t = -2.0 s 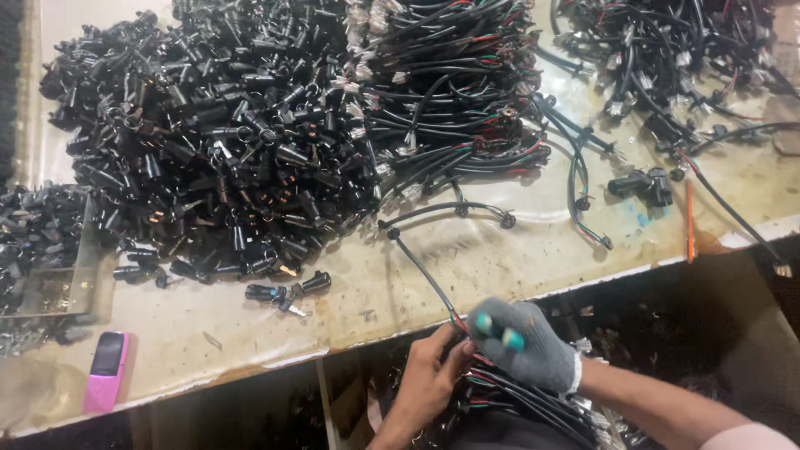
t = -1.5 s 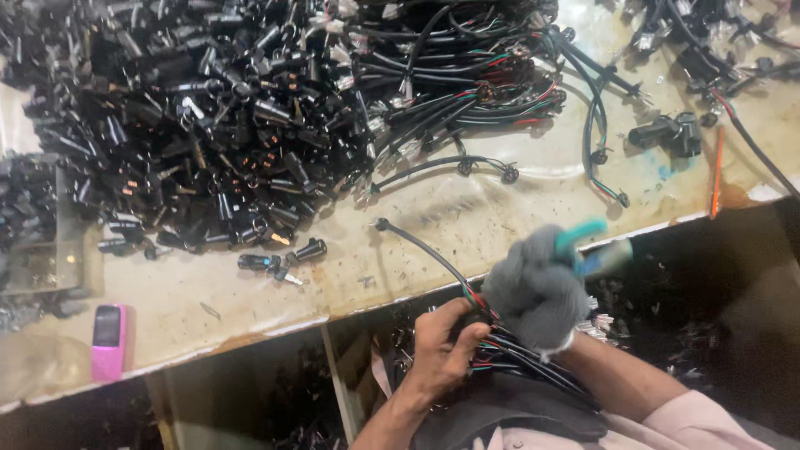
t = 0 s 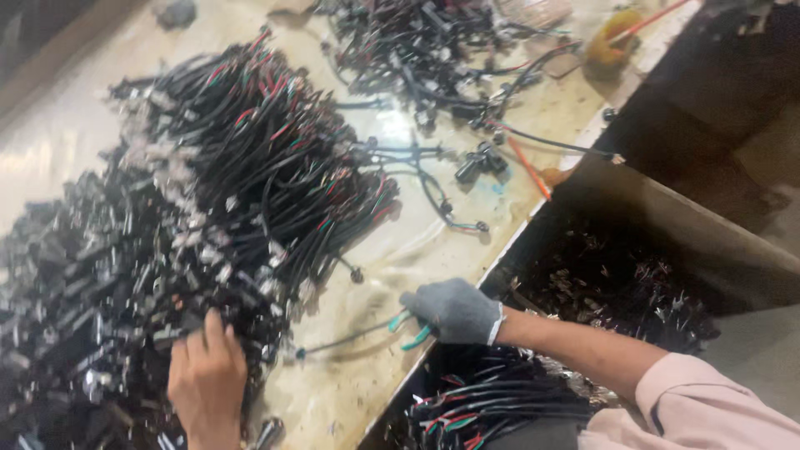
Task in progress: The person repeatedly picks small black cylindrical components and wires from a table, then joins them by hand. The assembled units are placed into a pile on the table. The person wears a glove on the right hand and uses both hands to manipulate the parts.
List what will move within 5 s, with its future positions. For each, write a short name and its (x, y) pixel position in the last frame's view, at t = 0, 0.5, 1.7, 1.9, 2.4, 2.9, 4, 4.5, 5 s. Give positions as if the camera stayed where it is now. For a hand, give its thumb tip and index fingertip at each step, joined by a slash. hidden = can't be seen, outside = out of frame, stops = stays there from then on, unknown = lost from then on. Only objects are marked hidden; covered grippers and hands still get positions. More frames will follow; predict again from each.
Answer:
teal-handled pliers: (412, 329) (421, 308) (391, 283) (341, 236) (361, 285) (438, 316) (443, 278) (463, 391) (461, 281)
black cable with connectors: (350, 337) (358, 314) hidden hidden hidden hidden hidden hidden hidden
black cable with connectors: hidden hidden hidden hidden (330, 328) (367, 348) stops
black cable with connectors: hidden hidden hidden hidden hidden (373, 283) (374, 280) (385, 317) (384, 344)
black lock cylinder: outside outside outside outside outside outside (411, 389) (427, 393) (436, 411)
black lock cylinder: (268, 434) (268, 434) (268, 434) (268, 434) (268, 434) outside (284, 449) stops
bunch of black cables: hidden hidden (316, 244) (308, 242) (329, 285) (351, 275) stops
left hand: (229, 332)/(218, 319) (342, 442)/(361, 403) (465, 418)/(445, 368) (373, 417)/(354, 395) (289, 433)/(263, 420) (258, 446)/(253, 429) (426, 395)/(415, 355) (441, 387)/(428, 367) (448, 407)/(432, 375)
right hand: (420, 317)/(406, 298) (411, 340)/(401, 320) (391, 283)/(379, 279) (342, 226)/(332, 222) (367, 293)/(360, 279) (446, 309)/(412, 280) (448, 319)/(429, 304) (446, 376)/(429, 365) (427, 352)/(420, 338)

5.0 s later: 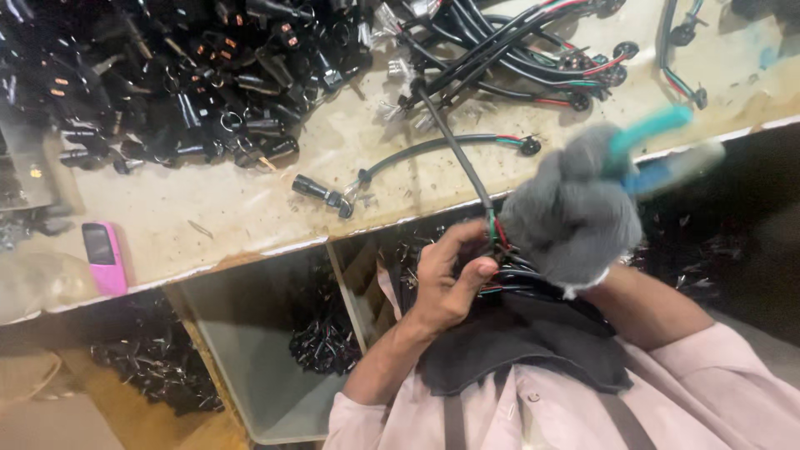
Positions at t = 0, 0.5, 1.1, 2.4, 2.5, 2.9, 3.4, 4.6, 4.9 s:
teal-handled pliers: (644, 156) (540, 160) (592, 193) (491, 170) (494, 164) (507, 139) (512, 173) (545, 157) (518, 258)
black cable with connectors: (458, 153) (545, 297) hidden hidden hidden hidden hidden hidden hidden
black lock cylinder: (485, 254) (454, 310) hidden hidden hidden hidden hidden hidden hidden
black lock cylinder: (314, 190) (314, 190) (457, 228) hidden hidden hidden hidden hidden hidden
black cable with connectors: hidden hidden hidden (438, 136) (438, 136) (438, 136) (454, 128) (453, 128) (428, 166)
black lock cylinder: hidden hidden hidden hidden hidden hidden (219, 172) (480, 239) (478, 242)
left hand: (501, 259)/(498, 219) (373, 215)/(321, 186) (462, 233)/(476, 203) (249, 88)/(181, 56) (255, 103)/(208, 76) (276, 128)/(253, 114) (256, 166)/(239, 157) (482, 243)/(492, 224) (483, 237)/(487, 221)
right hand: (525, 201)/(529, 183) (548, 164)/(542, 146) (523, 216)/(523, 195) (513, 148)/(501, 135) (513, 151)/(500, 132) (524, 137)/(524, 134) (525, 155)/(517, 134) (522, 187)/(517, 165) (506, 254)/(500, 236)

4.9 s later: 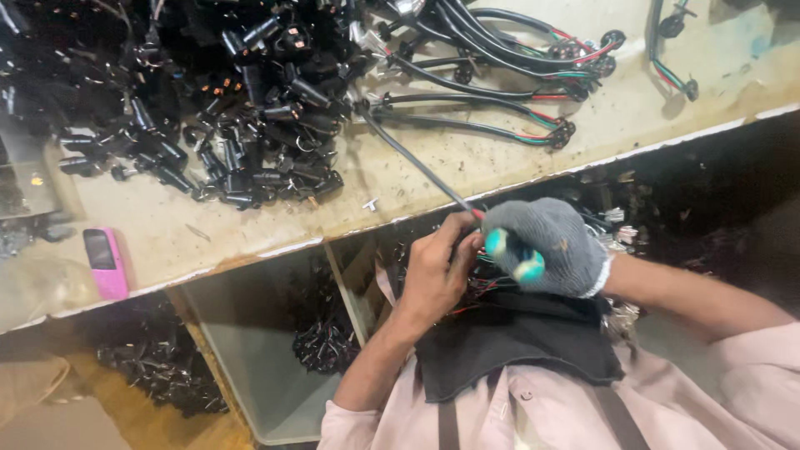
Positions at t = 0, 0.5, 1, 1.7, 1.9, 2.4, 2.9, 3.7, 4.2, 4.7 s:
teal-handled pliers: (512, 255) (641, 156) (525, 192) (546, 193) (707, 194) (566, 150) (504, 251) (574, 140) (581, 213) (537, 169)
black cable with connectors: (419, 165) (435, 222) hidden hidden hidden hidden hidden hidden hidden hidden
black lock cylinder: (472, 240) (504, 264) hidden hidden hidden hidden hidden hidden hidden hidden
black cable with connectors: (462, 124) (462, 124) (449, 141) (417, 181) (424, 198) hidden hidden hidden hidden hidden
black lock cylinder: hidden hidden (320, 96) (481, 234) (489, 251) (484, 278) (447, 251) (452, 272) hidden hidden
black cable with connectors: hidden hidden hidden hidden hidden (487, 96) (487, 96) (487, 96) (487, 96) (462, 133)
black lock cylinder: hidden hidden hidden hidden hidden (346, 103) (346, 103) (346, 103) (346, 103) (356, 123)
left hand: (476, 235)/(481, 219) (523, 275)/(520, 219) (324, 125)/(323, 107) (495, 239)/(492, 212) (499, 255)/(498, 222) (464, 292)/(476, 258) (440, 262)/(431, 241) (465, 285)/(438, 270) (445, 293)/(457, 287) (377, 145)/(365, 107)
right hand: (500, 251)/(494, 234) (572, 201)/(579, 186) (547, 170)/(546, 164) (511, 222)/(509, 219) (563, 228)/(560, 218) (568, 160)/(572, 124) (489, 260)/(479, 232) (532, 201)/(535, 200) (566, 225)/(563, 200) (545, 172)/(551, 156)

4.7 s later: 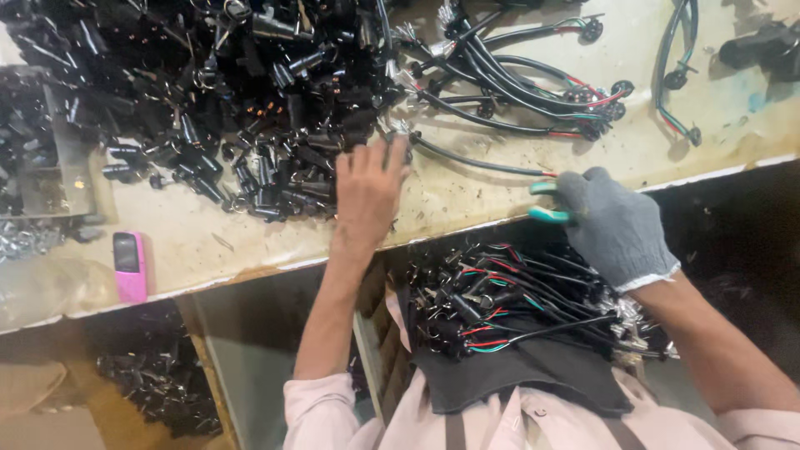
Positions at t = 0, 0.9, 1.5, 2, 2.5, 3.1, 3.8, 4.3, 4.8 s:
teal-handled pliers: (550, 202) (641, 171) (711, 223) (602, 117) (561, 186) (595, 231) (689, 260) (581, 177) (531, 213)
black cable with connectors: (481, 164) (523, 136) (437, 196) hidden hidden hidden hidden hidden hidden
black lock cylinder: (381, 150) (474, 233) (490, 266) hidden hidden hidden hidden hidden hidden
black cable with connectors: hidden hidden hidden hidden (510, 119) (535, 164) (508, 191) (553, 317) (553, 317)
black lock cylinder: hidden hidden hidden hidden hidden (478, 237) (514, 283) (468, 351) (468, 351)
left hand: (399, 171)/(391, 136) (508, 256)/(497, 226) (504, 279)/(499, 247) (491, 314)/(501, 250) (366, 105)/(358, 83) (489, 239)/(500, 213) (534, 300)/(527, 260) (441, 278)/(453, 259) (356, 185)/(363, 168)
right hand: (557, 206)/(564, 191) (578, 203)/(584, 199) (541, 253)/(552, 257) (606, 125)/(603, 102) (568, 194)/(575, 171) (541, 240)/(544, 218) (616, 258)/(621, 264) (582, 165)/(574, 154) (553, 199)/(549, 191)

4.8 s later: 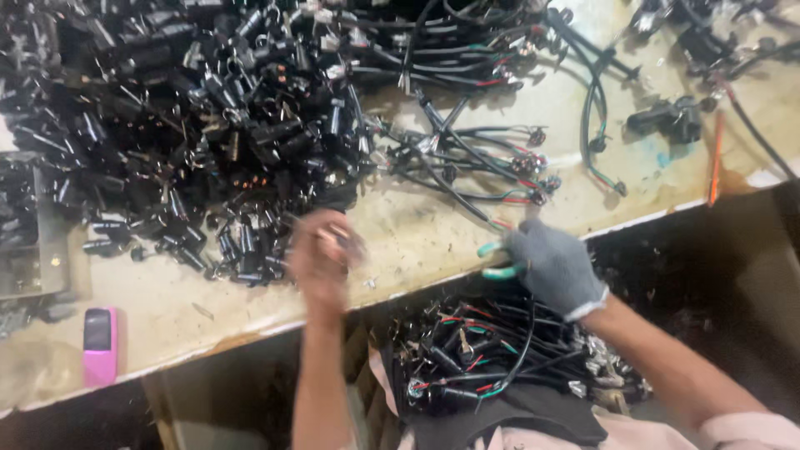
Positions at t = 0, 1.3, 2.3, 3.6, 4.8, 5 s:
teal-handled pliers: (499, 261) (551, 274) (444, 243) (488, 353) (505, 222) (510, 242)
black cable with connectors: (460, 198) (415, 249) hidden hidden hidden hidden
black lock cylinder: (332, 243) (460, 302) hidden hidden hidden hidden
black cable with connectors: hidden hidden (418, 180) (439, 232) hidden hidden
black lock cylinder: hidden hidden (303, 235) (458, 301) hidden hidden
black cable with connectors: hidden hidden hidden hidden (447, 181) (437, 201)
left hand: (337, 245)/(342, 229) (478, 305)/(475, 286) (327, 242)/(302, 227) (476, 295)/(479, 279) (378, 280)/(386, 254) (347, 215)/(346, 193)
right hand: (517, 248)/(512, 240) (511, 274)/(513, 277) (448, 214)/(442, 204) (497, 335)/(482, 312) (509, 225)/(509, 214) (519, 252)/(507, 232)

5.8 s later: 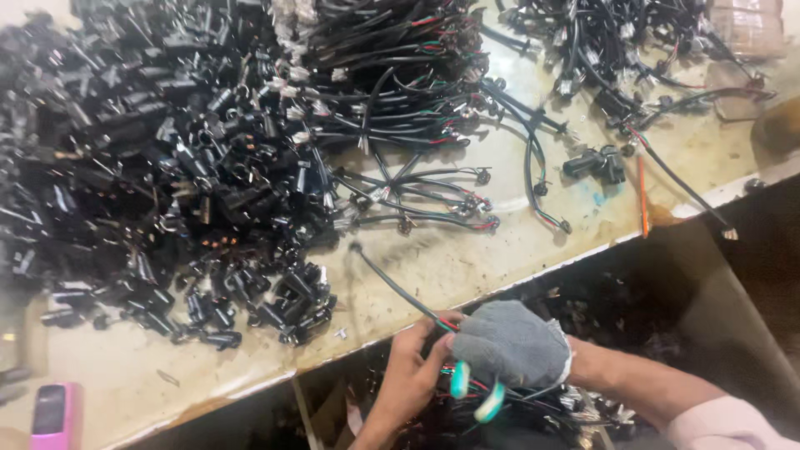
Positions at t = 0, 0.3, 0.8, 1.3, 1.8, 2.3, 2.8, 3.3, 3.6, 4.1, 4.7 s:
teal-handled pliers: (475, 390) (593, 291) (484, 230) (461, 262) (461, 336) (474, 292) (511, 237) (417, 328) (462, 285) (506, 186) (481, 324)
black cable with connectors: hidden hidden (416, 215) (418, 220) (410, 262) (399, 278) hidden hidden hidden hidden hidden
black lock cylinder: hidden hidden hidden (291, 301) (419, 324) (433, 330) hidden hidden hidden hidden hidden
black cable with connectors: hidden hidden hidden hidden hidden hidden hidden (400, 241) (434, 229) (425, 252) (411, 283)
black lock cylinder: hidden hidden hidden hidden hidden hidden hidden hidden hidden (285, 313) (424, 344)
left hand: (451, 337)/(455, 321) (455, 340)/(455, 321) (404, 357)/(399, 311) (308, 305)/(292, 283) (427, 318)/(433, 308) (436, 322)/(441, 318) (467, 362)/(465, 310) (328, 309)/(315, 285) (334, 295)/(316, 274) (319, 318)/(294, 307) (425, 349)/(415, 323)
right hand: (474, 348)/(465, 333) (508, 305)/(516, 306) (492, 238)/(487, 224) (480, 269)/(482, 252) (452, 331)/(438, 315) (456, 313)/(446, 306) (478, 262)/(477, 260) (431, 294)/(428, 286) (474, 276)/(471, 265) (463, 244)/(454, 243) (472, 335)/(470, 339)

